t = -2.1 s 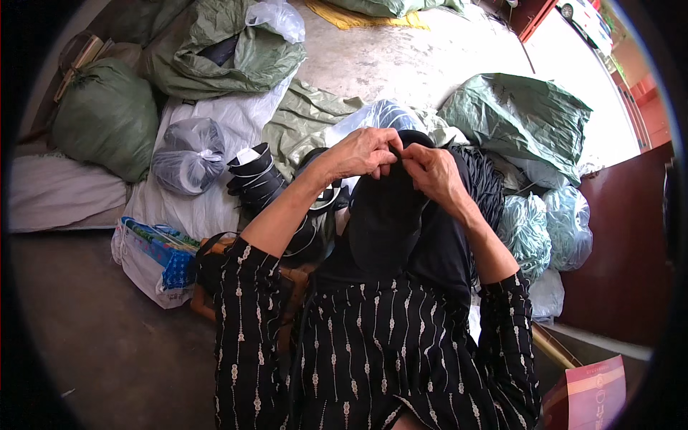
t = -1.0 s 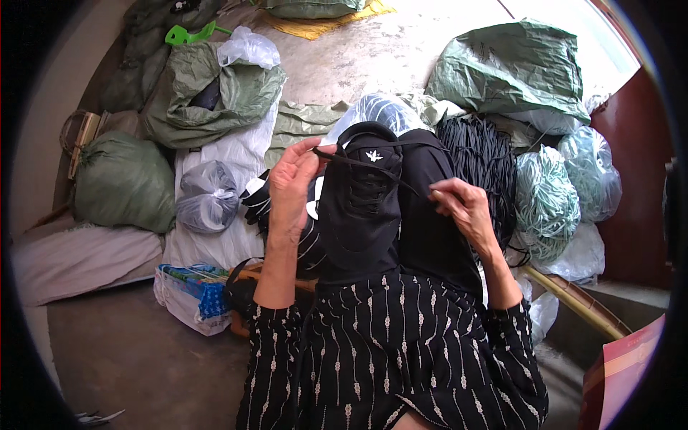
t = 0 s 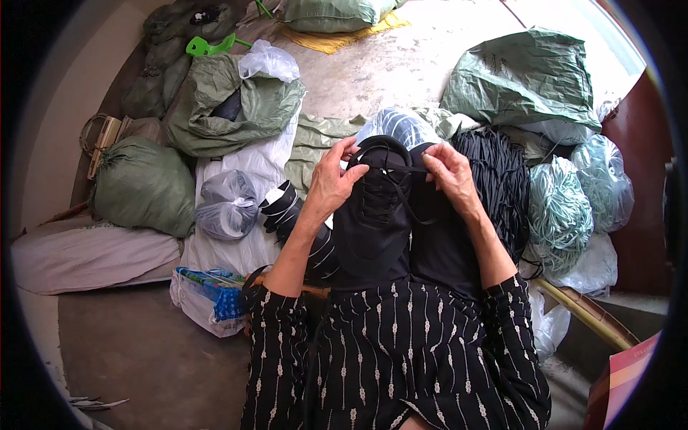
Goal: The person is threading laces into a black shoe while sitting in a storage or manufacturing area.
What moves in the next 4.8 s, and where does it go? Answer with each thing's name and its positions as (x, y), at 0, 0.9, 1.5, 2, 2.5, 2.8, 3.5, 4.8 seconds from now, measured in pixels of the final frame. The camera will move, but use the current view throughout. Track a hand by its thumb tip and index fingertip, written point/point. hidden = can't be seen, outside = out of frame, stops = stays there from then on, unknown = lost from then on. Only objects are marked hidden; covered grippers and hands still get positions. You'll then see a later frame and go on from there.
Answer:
black shoe upper with white logo: (376, 209) (375, 206) (376, 208) (374, 211) (374, 211) (372, 210) (287, 137) (336, 213)
black shoelace: (385, 180) (384, 185) (395, 191) (401, 195) (394, 186) (384, 188) hidden hidden
clear plastic bag of shoe uppers: (396, 126) (396, 126) (396, 126) (396, 126) (396, 126) (396, 126) (396, 126) (403, 159)
left hand: (364, 167)/(355, 140) (353, 177)/(351, 175) (391, 173)/(388, 169) (402, 176)/(404, 174) (377, 147)/(379, 147) (361, 136)/(358, 142) (316, 163)/(313, 149) (342, 243)/(344, 240)
right hand: (426, 159)/(426, 161) (426, 185)/(423, 179) (420, 183)/(421, 180) (420, 183)/(420, 176) (422, 185)/(412, 165) (417, 181)/(412, 172) (431, 130)/(422, 110) (472, 164)/(494, 152)

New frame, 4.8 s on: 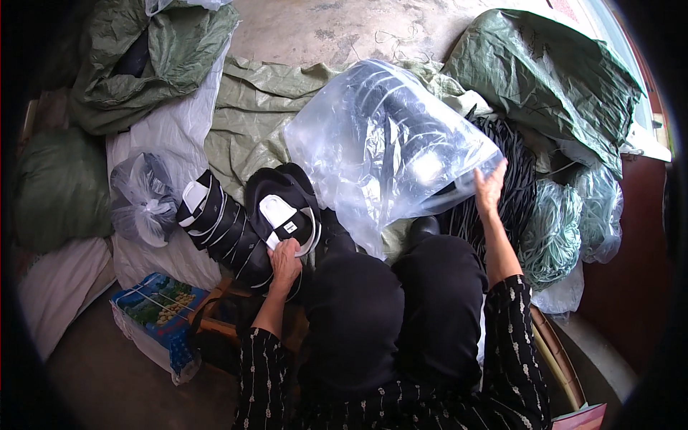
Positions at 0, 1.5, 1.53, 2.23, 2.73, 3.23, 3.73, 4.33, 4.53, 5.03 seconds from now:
black shoe upper with white logo: (283, 211) (280, 206) (280, 209) (278, 224) stops
black shoe upper with white logo: (457, 185) (496, 222) (506, 216) (371, 286) (376, 298) (378, 305) (375, 321) (387, 324) (387, 317) (387, 317)
black shoelace: hidden hidden hidden hidden hidden hidden hidden (478, 283) (480, 353) (403, 370)
clear plastic bag of shoe uppers: (385, 145) (407, 207) (398, 337) stops
left hand: (293, 251)/(296, 249) (299, 245)/(291, 232) (297, 242)/(289, 229) (332, 356)/(335, 328) (353, 356)/(331, 336) (396, 345)/(369, 311) (419, 346)/(392, 322) (424, 346)/(425, 339) (443, 391)/(467, 383) (171, 367)/(187, 338)
right hand: (476, 166)/(506, 158) (536, 242)/(529, 228) (546, 243)/(540, 228) (430, 201)/(417, 183) (436, 277)/(452, 229) (412, 275)/(438, 237) (486, 273)/(489, 265) (475, 282)/(476, 281) (468, 368)/(473, 356) (554, 329)/(549, 309)

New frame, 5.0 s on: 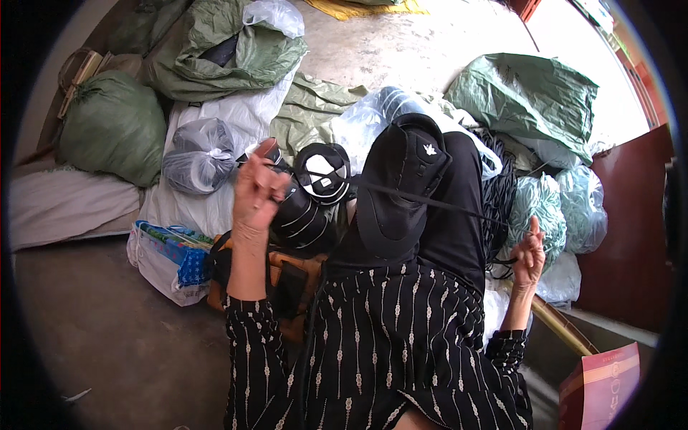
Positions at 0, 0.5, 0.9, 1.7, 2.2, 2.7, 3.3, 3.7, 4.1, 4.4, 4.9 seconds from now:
black shoelace: (414, 198) (395, 194) (365, 240) (419, 260) (414, 207) (418, 202) (411, 197) (406, 195) (415, 196) hidden hidden
left hand: (249, 156)/(273, 145) (175, 170)/(178, 160) (146, 206)/(147, 198) (388, 189)/(391, 183) (383, 181)/(380, 169) (387, 191)/(385, 185) (381, 191)/(378, 188) (387, 191)/(383, 191) (389, 198)/(389, 194) (389, 198)/(390, 191) (394, 198)/(399, 191)
right hand: (541, 236)/(530, 218) (589, 242)/(586, 224) (575, 250)/(572, 243) (509, 214)/(509, 207) (429, 210)/(427, 201) (427, 204)/(427, 207) (422, 198)/(423, 199) (422, 198)/(423, 199) (425, 205)/(428, 200) (429, 206)/(428, 200) (420, 206)/(426, 197)

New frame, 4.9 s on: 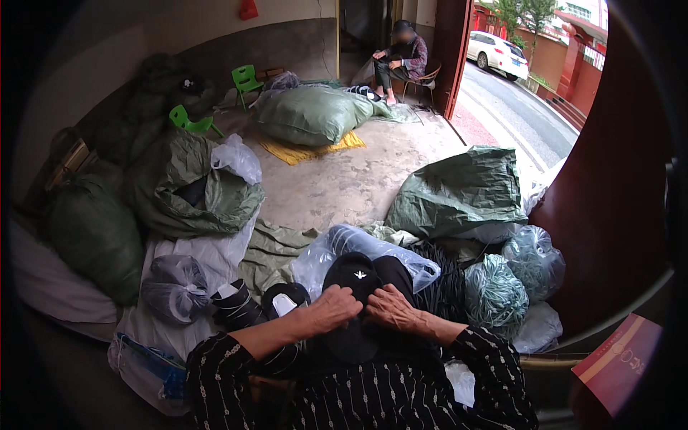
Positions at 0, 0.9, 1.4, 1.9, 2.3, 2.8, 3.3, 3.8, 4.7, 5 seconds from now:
black shoe upper with white logo: (354, 303) (355, 300) (353, 303) (355, 305) (354, 306) (344, 309) (340, 310) (349, 306) stops
black shoelace: hidden hidden (373, 298) (444, 285) (379, 314) (365, 303) (350, 289) (457, 276) (361, 310) (370, 276)
left hand: (345, 318)/(347, 312) (358, 313)/(357, 311) (350, 312)/(349, 310) (350, 315)/(347, 313) (345, 307)/(342, 306) (353, 275)/(352, 273) (353, 288)/(352, 279) (350, 328)/(354, 294) (360, 350)/(374, 330) (360, 348)/(367, 330)
right hand: (369, 321)/(372, 313) (373, 309)/(375, 308) (371, 307)/(372, 305) (522, 256)/(517, 259) (389, 307)/(385, 306) (353, 333)/(349, 332) (360, 280)/(352, 287) (579, 207)/(575, 201) (376, 239)/(369, 242) (380, 225)/(374, 226)

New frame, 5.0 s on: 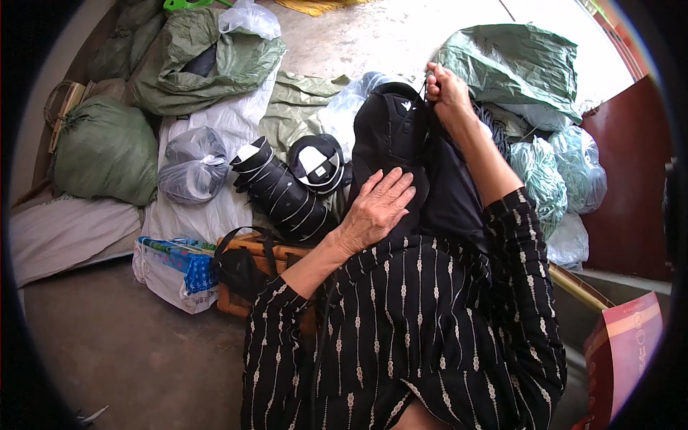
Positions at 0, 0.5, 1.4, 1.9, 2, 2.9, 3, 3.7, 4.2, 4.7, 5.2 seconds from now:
black shoe upper with white logo: (391, 154) (392, 157) (392, 157) (392, 157) (392, 157) (383, 157) (385, 157) (431, 137) (395, 159) (389, 156) (389, 156)
black shoelace: (417, 124) (459, 108) (504, 81) (505, 89) (503, 91) (436, 166) (439, 171) (424, 166) (416, 163) (430, 161) (533, 180)
left hand: (404, 213)/(415, 190) (386, 174)/(388, 169) (381, 144)/(371, 113) (410, 131)/(419, 116) (386, 106)/(396, 96) (387, 95)/(376, 95) (389, 99)/(375, 95) (435, 147)/(418, 95) (403, 120)/(376, 93) (379, 88)/(371, 78) (446, 244)/(474, 219)
right hand: (434, 65)/(425, 65) (532, 57)/(500, 61) unknown

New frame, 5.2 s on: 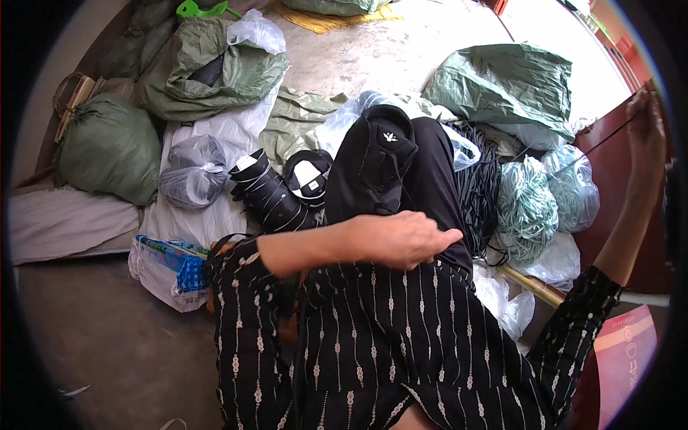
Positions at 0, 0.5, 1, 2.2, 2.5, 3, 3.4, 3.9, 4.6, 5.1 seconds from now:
black shoelace: (511, 193) (484, 199) (388, 182) (384, 178) (381, 174) (383, 177) (397, 185) (395, 180) (391, 185) (413, 183)
left hand: (423, 254)/(452, 232) (392, 256)/(405, 248) (230, 96)/(234, 95) (349, 151)/(350, 151) (363, 164)/(359, 162) (358, 160)/(354, 161) (369, 173)/(367, 172) (363, 166)/(360, 162) stops
right hand: (648, 106)/(640, 90) (576, 154)/(572, 149) (547, 197)/(546, 193) (403, 181)/(402, 188) (397, 177)/(404, 179) (402, 179)/(404, 184) (402, 180)/(404, 185) (404, 183)/(401, 170) (399, 188)/(411, 183) (438, 137)/(435, 146)

